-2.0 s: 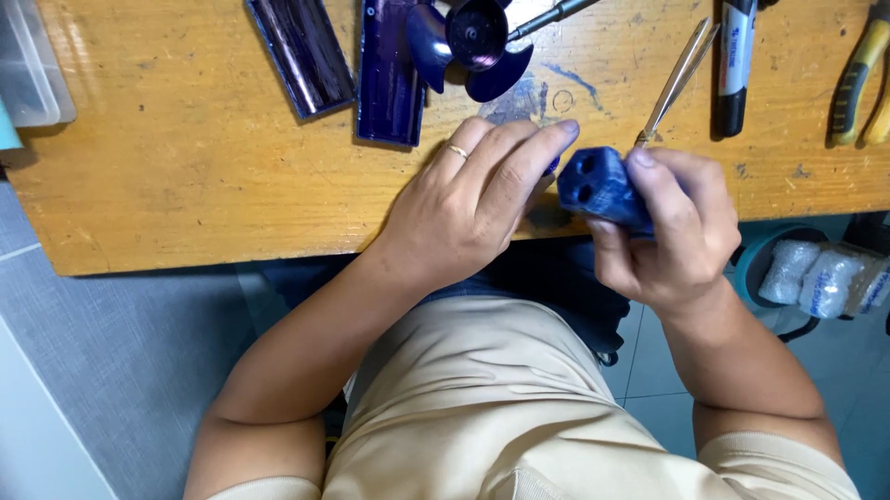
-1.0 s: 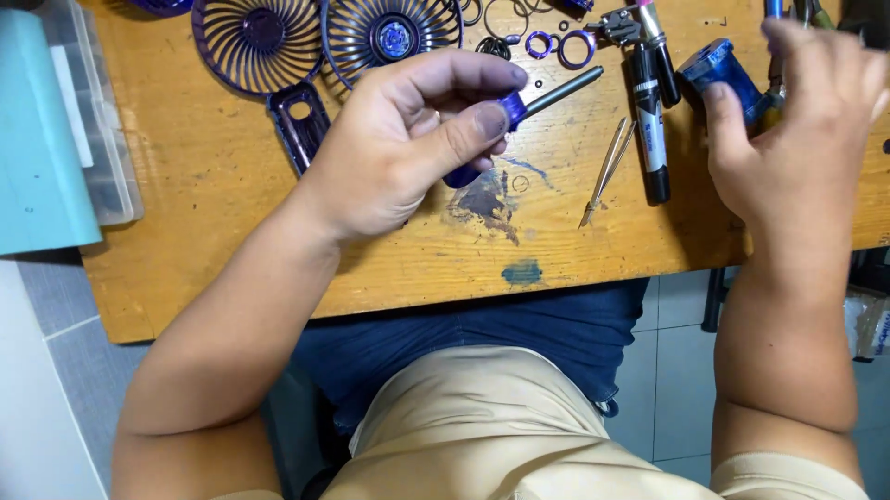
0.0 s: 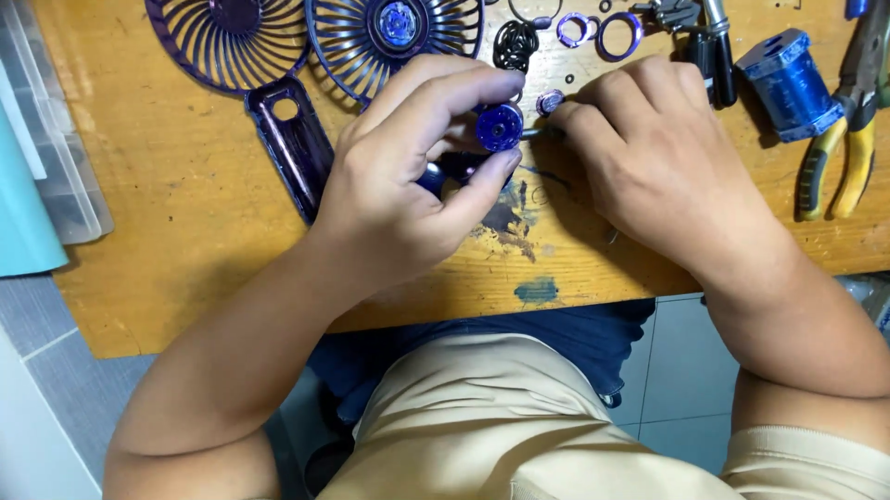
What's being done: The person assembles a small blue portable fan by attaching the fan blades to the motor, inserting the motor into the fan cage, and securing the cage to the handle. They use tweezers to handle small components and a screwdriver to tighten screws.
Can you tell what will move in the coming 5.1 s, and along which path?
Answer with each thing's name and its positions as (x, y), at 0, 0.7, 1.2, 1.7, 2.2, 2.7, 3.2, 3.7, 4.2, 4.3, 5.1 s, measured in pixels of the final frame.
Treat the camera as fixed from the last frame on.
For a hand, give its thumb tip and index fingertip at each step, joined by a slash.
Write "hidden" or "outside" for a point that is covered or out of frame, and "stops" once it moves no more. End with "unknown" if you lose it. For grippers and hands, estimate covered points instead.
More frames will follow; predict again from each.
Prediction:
round blue motor housing: (498, 125) (485, 80) (497, 103) (490, 98) (504, 123) (512, 132) (515, 137) (513, 122) (489, 107) (488, 120) (516, 136)
grey precision screwdriver: (537, 132) (714, 28) (600, 127) (569, 147) (568, 140) (601, 124) (651, 115) (621, 77) (548, 198) (555, 199) (646, 109)
metal tweezers: (613, 236) (613, 236) (613, 236) (613, 236) (613, 236) (613, 236) (613, 236) (613, 236) (669, 222) (690, 217) outside
small blue motor rotor: hidden hidden hidden hidden hidden hidden (579, 108) (587, 101) (592, 83) stops
left hand: (504, 150)/(511, 82) (471, 102)/(499, 36) (483, 129)/(499, 66) (492, 123)/(487, 71) (515, 151)/(508, 99) (527, 170)/(507, 104) (526, 172)/(516, 82) (516, 146)/(522, 88) (463, 107)/(509, 64) (458, 110)/(519, 73) (489, 160)/(534, 84)
right hand: (564, 132)/(567, 109) (667, 38)/(664, 5) (613, 155)/(591, 113) (588, 163)/(568, 131) (590, 154)/(567, 123) (591, 140)/(587, 97) (600, 110)/(599, 95) (607, 91)/(621, 84) (594, 190)/(564, 152) (584, 182)/(562, 150) (870, 143)/(886, 125)

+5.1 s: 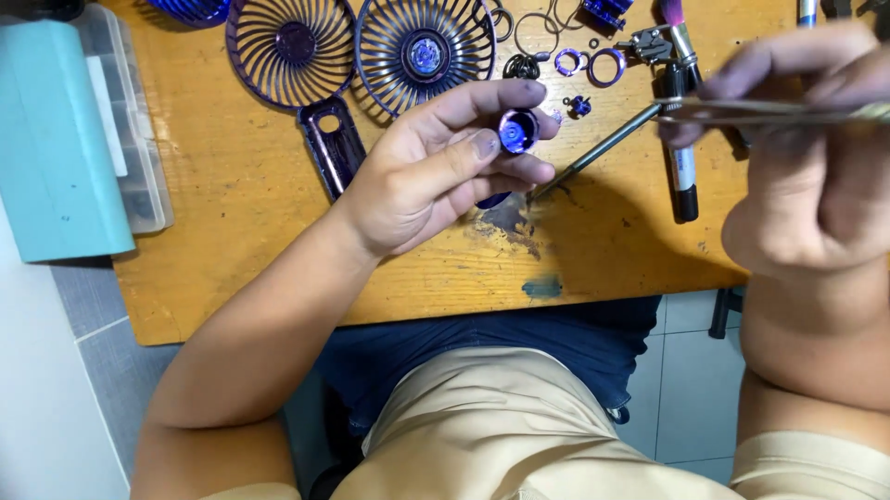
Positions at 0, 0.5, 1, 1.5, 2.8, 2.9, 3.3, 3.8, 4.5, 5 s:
round blue motor housing: (517, 132) (527, 135) (528, 144) (530, 154) (530, 153) (529, 144) (517, 120) (499, 108) (472, 84) (489, 104)
grey precision screwdriver: (601, 147) (601, 147) (601, 147) (601, 147) (601, 147) (601, 147) (601, 147) (575, 150) (579, 116) (706, 111)
metal tweezers: (772, 112) (635, 153) (612, 180) (616, 185) (673, 148) (704, 138) (545, 206) (595, 201) stops
left hand: (495, 149)/(531, 94) (515, 152)/(542, 108) (519, 157)/(550, 118) (518, 163)/(548, 122) (513, 166)/(546, 123) (512, 162)/(545, 113) (513, 147)/(523, 97) (504, 136)/(497, 91) (490, 115)/(478, 53) (509, 131)/(492, 73)
right hand: (778, 122)/(788, 109) (619, 191)/(682, 170) (627, 215)/(639, 198) (601, 227)/(636, 196) (677, 167)/(708, 129) (715, 134)/(716, 104) (562, 235)/(588, 222) (608, 155)/(595, 135) (608, 130)/(586, 108) (669, 112)/(659, 90)

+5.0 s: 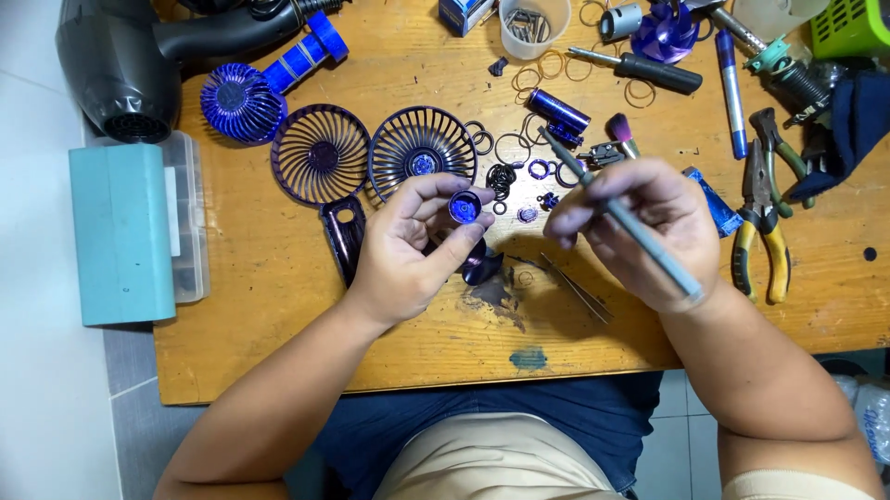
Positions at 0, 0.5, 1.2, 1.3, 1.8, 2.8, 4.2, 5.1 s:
round blue motor housing: (464, 207) (462, 213) (480, 227) (481, 233) (489, 242) (500, 253) (492, 239) (484, 232)
grey precision screwdriver: (626, 219) (642, 192) (587, 230) (579, 243) (545, 234) (586, 193) (567, 191) (542, 230)
left hand: (480, 228)/(466, 184) (477, 230)/(466, 188) (491, 253)/(473, 207) (492, 255)/(473, 212) (501, 261)/(477, 222) (504, 268)/(496, 229) (500, 250)/(491, 215) (484, 246)/(482, 213)
right hand: (603, 217)/(593, 201) (604, 209)/(568, 183) (582, 258)/(573, 225) (573, 271)/(567, 240) (556, 274)/(558, 240) (603, 213)/(589, 210) (528, 248)/(566, 232) (498, 249)/(504, 240)

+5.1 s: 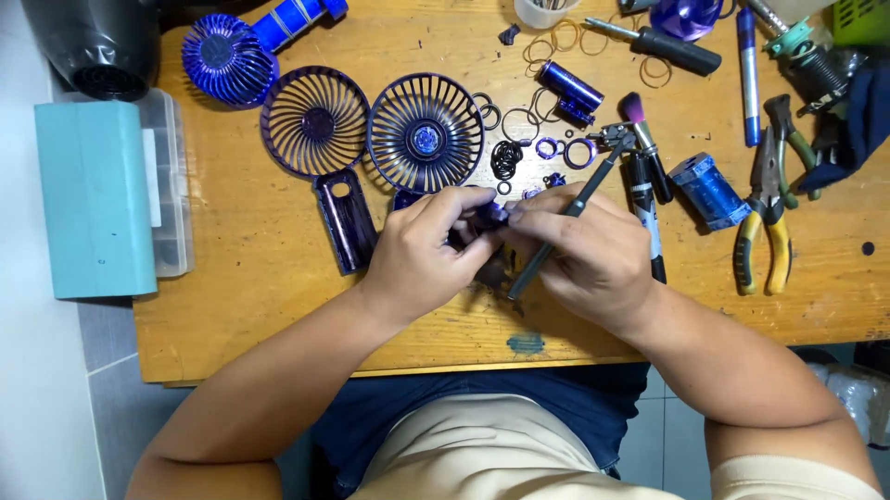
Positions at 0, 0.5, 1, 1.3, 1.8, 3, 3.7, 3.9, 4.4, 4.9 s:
round blue motor housing: (489, 215) (492, 210) (491, 216) (492, 214) (494, 223) (530, 237) stops
grey precision screwdriver: (567, 217) (560, 216) (558, 214) (555, 220) (554, 224) (609, 204) (613, 138) (614, 119) hidden hidden
left hand: (488, 231)/(488, 196) (495, 223)/(498, 195) (496, 226)/(496, 195) (494, 223)/(493, 189) (499, 235)/(502, 197) (545, 297)/(542, 256) (425, 267)/(396, 240) (443, 259)/(403, 227) (445, 162)/(425, 149) (466, 183)/(441, 147)
right hand: (506, 234)/(512, 225) (514, 220)/(517, 208) (513, 223)/(517, 202) (515, 219)/(511, 207) (513, 231)/(511, 217) (578, 165)/(566, 141) (657, 111)/(656, 80) (610, 141)/(600, 130) (590, 154)/(578, 161) (571, 237)/(562, 224)

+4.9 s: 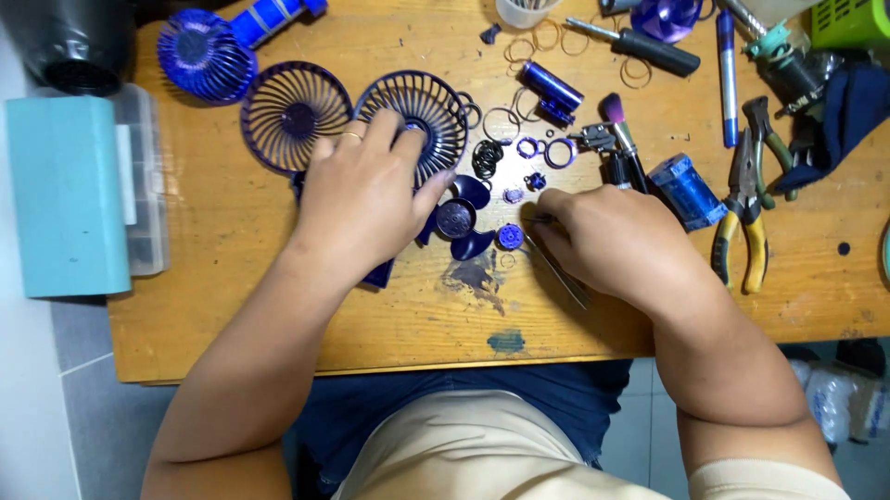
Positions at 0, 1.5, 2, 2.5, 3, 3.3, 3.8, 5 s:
grey precision screwdriver: hidden (654, 139) hidden hidden hidden (603, 165) (611, 153) (509, 204)
small metal puller tool: (595, 137) (595, 137) (599, 134) (606, 154) (606, 159) (588, 166) (560, 168) (560, 168)
left hand: (442, 179)/(418, 142) (494, 240)/(432, 245) (498, 236)/(447, 246) (460, 207)/(438, 219) (478, 222)/(457, 226) (480, 213)/(455, 223) (508, 240)/(452, 249) (492, 200)/(487, 195)
right hand: (547, 234)/(539, 221) (638, 167)/(655, 124) (608, 150)/(612, 130) (629, 174)/(611, 136) (629, 188)/(617, 159) (593, 198)/(599, 157) (606, 165)/(620, 157) (533, 203)/(506, 172)

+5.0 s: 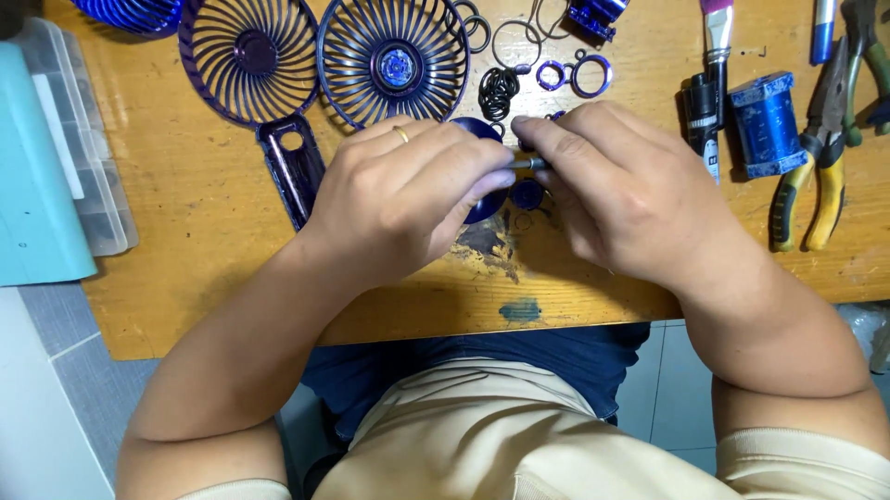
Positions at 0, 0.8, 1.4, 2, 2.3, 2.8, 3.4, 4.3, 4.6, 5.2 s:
grey precision screwdriver: (528, 162) (549, 133) (623, 82) (550, 113) (551, 111) (549, 113) (569, 127) stops
blue fan cage with motor mount and handle: (396, 65) (401, 58) (436, 33) (449, 39) (453, 42) (451, 41) (482, 54) (484, 53) (490, 54) (491, 63)
left hand: (506, 164)/(499, 157) (464, 127)/(423, 68) (368, 63)/(410, 19) (350, 33)/(416, 18) (364, 46)/(416, 24) (382, 64)/(432, 54) (444, 121)/(459, 104) (452, 124)/(467, 92) (451, 129)/(461, 85) (460, 119)/(483, 88)
right hand: (559, 160)/(524, 120) (562, 155)/(538, 94) (615, 120)/(603, 42) (573, 136)/(578, 98) (581, 131)/(580, 94) (580, 134)/(572, 98) (580, 128)/(560, 119) (571, 136)/(567, 114) (577, 142)/(567, 113) (577, 147)/(583, 120)

